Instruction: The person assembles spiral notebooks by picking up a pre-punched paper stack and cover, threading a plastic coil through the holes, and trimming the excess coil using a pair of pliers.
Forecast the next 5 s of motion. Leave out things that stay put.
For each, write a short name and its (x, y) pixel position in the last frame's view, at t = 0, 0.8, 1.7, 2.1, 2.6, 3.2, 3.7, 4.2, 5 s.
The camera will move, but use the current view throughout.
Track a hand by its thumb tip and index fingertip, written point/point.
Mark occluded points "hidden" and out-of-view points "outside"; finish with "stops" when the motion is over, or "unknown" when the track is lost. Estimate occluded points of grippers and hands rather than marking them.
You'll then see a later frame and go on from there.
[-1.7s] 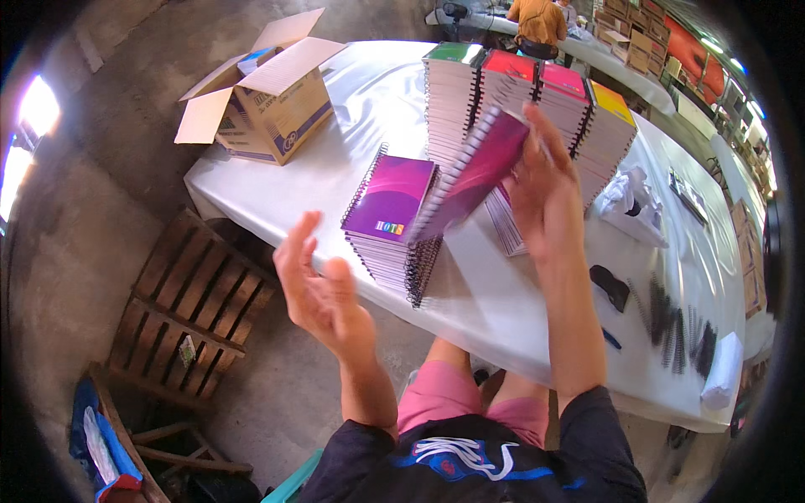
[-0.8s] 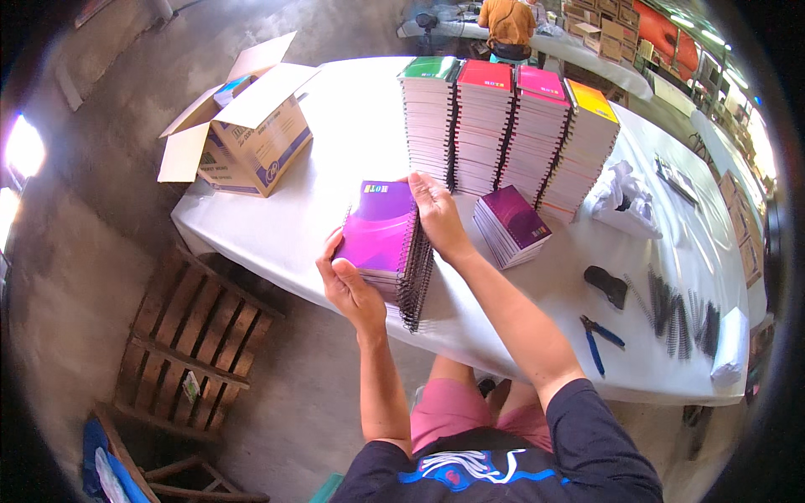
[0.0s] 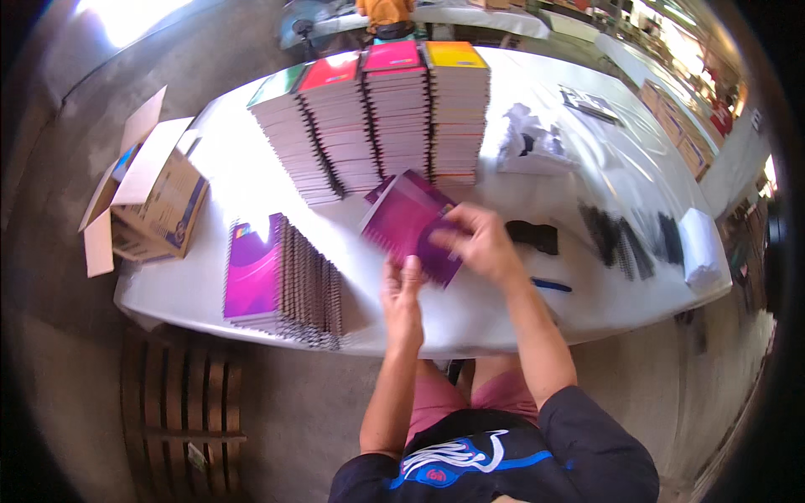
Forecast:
purple notebook: (414, 230) (422, 300) (424, 297) (434, 297) (432, 300) (440, 298) (448, 297) (452, 301) (426, 280)
black rubber pad: (532, 235) (532, 235) (532, 235) (526, 226) (477, 296) (491, 290) (447, 269) (521, 226) (524, 230)
blue-handled pliers: (550, 284) (550, 284) (550, 284) (550, 284) (550, 284) (550, 284) (550, 284) (550, 284) (453, 319)
black spiral coil: hidden hidden (485, 291) (501, 304) (509, 308) (492, 303) (473, 297) (462, 296) (434, 268)
left hand: (412, 262)/(397, 249) (459, 299)/(432, 297) (463, 304)/(436, 285) (467, 309)/(430, 292) (469, 311)/(432, 291) (469, 309)/(428, 284) (466, 310)/(412, 275) (438, 290)/(421, 284) (422, 298)/(408, 280)
right hand: (438, 236)/(442, 226) (522, 251)/(510, 232) (479, 295)/(473, 278) (545, 242)/(535, 224) (489, 275)/(474, 271) (484, 276)/(470, 267) (461, 275)/(444, 269) (534, 245)/(532, 218) (453, 345)/(450, 309)

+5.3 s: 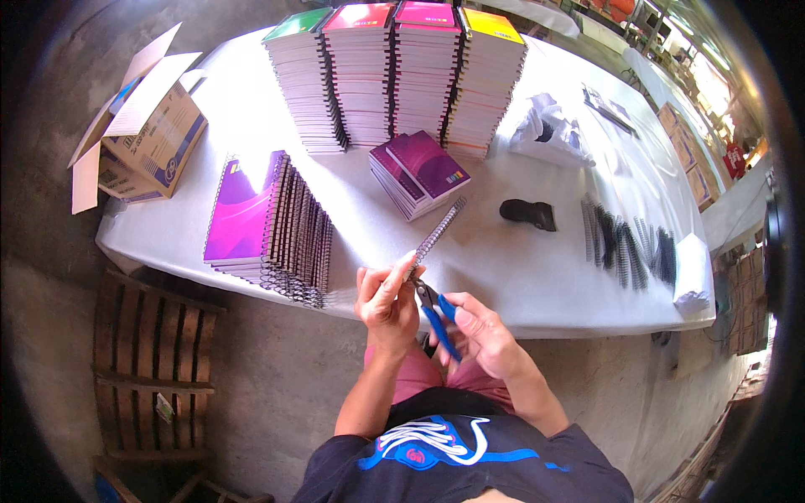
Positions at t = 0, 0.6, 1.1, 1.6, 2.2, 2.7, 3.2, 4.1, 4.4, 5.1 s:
purple notebook: (430, 243) (443, 260) (230, 198) (235, 209) stops
purple notebook: (429, 163) (429, 163) (429, 163) (429, 163) (418, 165) (414, 168) (409, 196) (421, 277) (422, 277) (434, 280)
blue-handled pliers: (435, 312) (538, 286) stops
black spiral coil: (436, 234) (440, 240) (198, 188) (208, 207) stops
black spiral coil: hidden hidden hidden hidden hidden hidden hidden (489, 275) (481, 283) (497, 298)
left hand: (415, 271)/(409, 252) (366, 282)/(354, 256) (200, 241)/(190, 233) (204, 260)/(192, 238) (428, 259)/(406, 228) (422, 210)/(393, 187) (386, 202)/(381, 188) (467, 283)/(444, 272) (464, 286)/(446, 268) (465, 294)/(434, 271)
right hand: (452, 319)/(434, 299) (496, 284)/(507, 243) (249, 161)/(255, 129) (297, 146)/(314, 110) (434, 166)/(446, 157) (434, 168)/(442, 160) (456, 219)/(465, 195) (481, 279)/(473, 266) (479, 281)/(469, 278) (532, 224)/(523, 203)

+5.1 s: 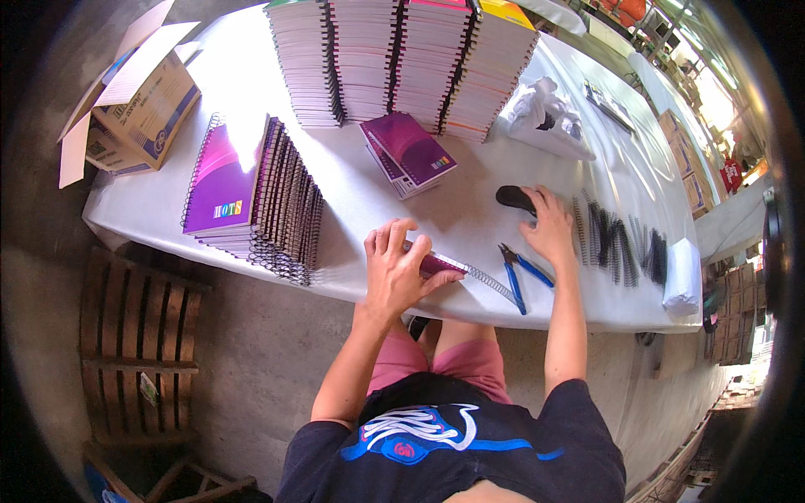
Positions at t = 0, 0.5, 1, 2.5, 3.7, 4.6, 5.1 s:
purple notebook: (428, 262) (429, 265) (425, 255) (442, 235) (417, 229) (209, 166) (233, 172)
black rubber pad: (517, 199) (500, 251) (472, 259) (502, 210) stops
blue-handled pliers: (518, 272) (518, 272) (518, 272) (507, 271) (513, 272) (537, 275) (537, 275)
black spiral coil: (491, 284) (487, 289) (473, 274) (445, 229) (420, 204) (259, 145) (267, 180)
left hand: (458, 278)/(427, 253) (459, 281)/(421, 257) (453, 272)/(415, 243) (419, 245)/(409, 232) (356, 245)/(345, 219) (129, 218)/(125, 185) (185, 207)/(198, 180)
right hand: (529, 213)/(522, 190) (491, 256)/(475, 246) (464, 248)/(452, 234) (498, 290)/(516, 263) (503, 283)/(513, 257) (230, 121)/(233, 52) (245, 125)/(252, 105)

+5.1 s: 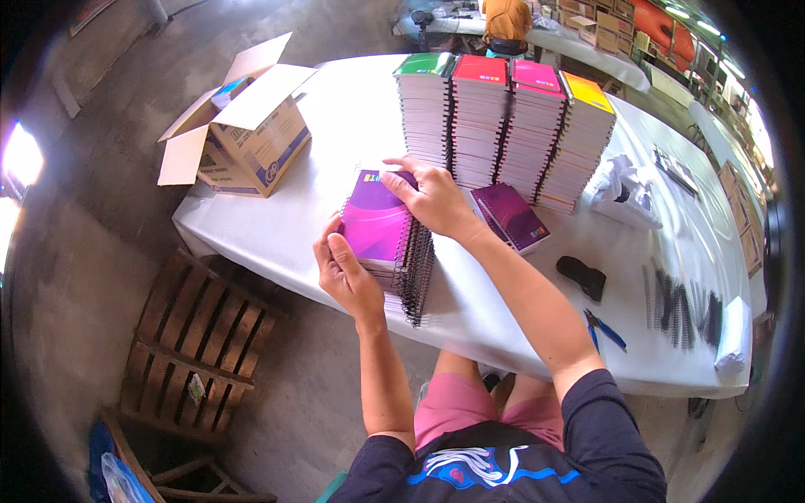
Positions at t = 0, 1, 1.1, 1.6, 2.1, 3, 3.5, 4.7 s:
purple notebook: (512, 216) (506, 303) (502, 304) (505, 305) (504, 304) (509, 303) (512, 302) (516, 314)
black rubber pad: (581, 277) (581, 277) (581, 277) (581, 277) (581, 277) (581, 277) (581, 277) (597, 302)
black spiral coil: hidden hidden hidden (565, 306) (562, 313) (563, 316) (571, 332) (568, 328)
left hand: (329, 237)/(337, 216) (518, 307)/(533, 300) (517, 308)/(528, 302) (543, 315)/(526, 302) (544, 314)/(528, 296) (541, 318)/(525, 295) (546, 316)/(518, 297) (541, 323)/(514, 306)
right hand: (385, 178)/(386, 160) (631, 289)/(645, 278) (640, 288)/(651, 280) (563, 309)/(558, 292) (560, 311)/(553, 311) (556, 313)/(553, 300) (570, 306)/(562, 294) (576, 304)/(568, 292)

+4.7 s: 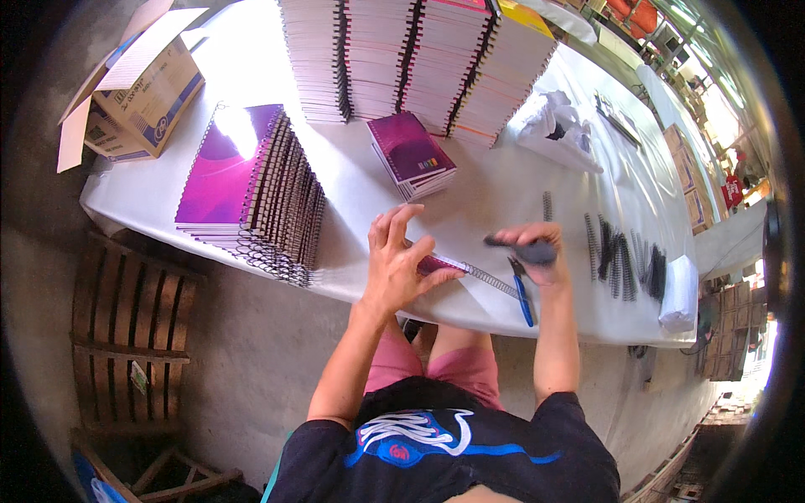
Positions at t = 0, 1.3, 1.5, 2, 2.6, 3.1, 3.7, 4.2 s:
purple notebook: (429, 262) (431, 254) (432, 251) (434, 257) (434, 230) (437, 224) (421, 257) (209, 159)
black rubber pad: (526, 250) (467, 251) (436, 249) (465, 217) stops
blue-handled pliers: (522, 288) (522, 288) (522, 288) (522, 288) (469, 288) (448, 315) hidden hidden
black spiral coil: (491, 280) (479, 278) (467, 270) (445, 245) (443, 220) (452, 217) (430, 230) (182, 157)
left hand: (457, 274)/(423, 254) (450, 268)/(405, 216) (447, 268)/(399, 212) (411, 236)/(396, 233) (422, 252)/(410, 238) (421, 258)/(415, 250) (322, 291)/(269, 244) (156, 198)/(166, 169)
right hand: (500, 251)/(489, 237) (461, 240)/(445, 223) (447, 233)/(434, 219) (491, 248)/(496, 213) (464, 314)/(468, 278) (459, 316)/(446, 284) (480, 277)/(489, 222) (255, 102)/(258, 79)

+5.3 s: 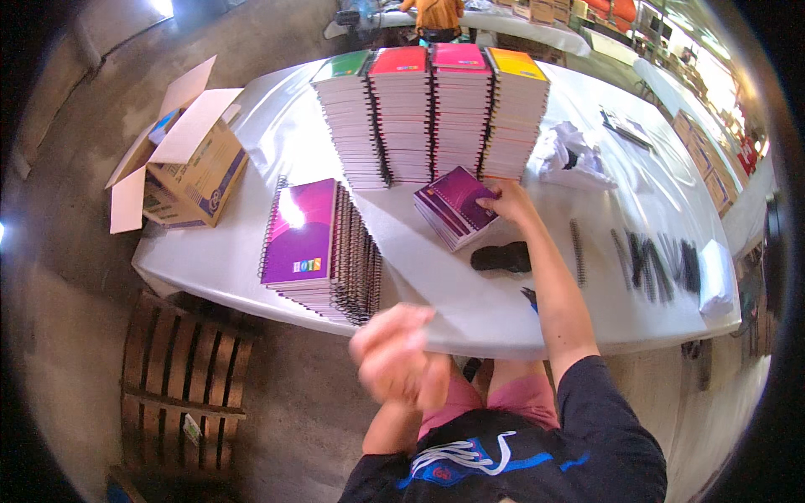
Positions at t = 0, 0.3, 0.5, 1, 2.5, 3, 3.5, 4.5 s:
purple notebook: (467, 197) (432, 237) (440, 279) (445, 300) (451, 300) (462, 300) (463, 302) (469, 302)
black rubber pad: (502, 258) (502, 258) (502, 258) (502, 258) (502, 258) (498, 260) (496, 277) (458, 281)
black spiral coil: hidden hidden hidden hidden (499, 295) (515, 305) (504, 301) (493, 305)
left hand: (432, 361)/(402, 330) (423, 252)/(420, 242) (439, 282)/(439, 271) (490, 299)/(460, 293) (489, 307)/(467, 287) (488, 311)/(457, 292) (489, 310)/(455, 296) (477, 308)/(429, 269)
right hand: (477, 201)/(489, 196) (466, 246)/(470, 231) (550, 238)/(563, 224) (616, 232)/(613, 220) (501, 298)/(495, 289) (518, 264)/(503, 248) (500, 285)/(490, 279) (473, 278)/(463, 268)

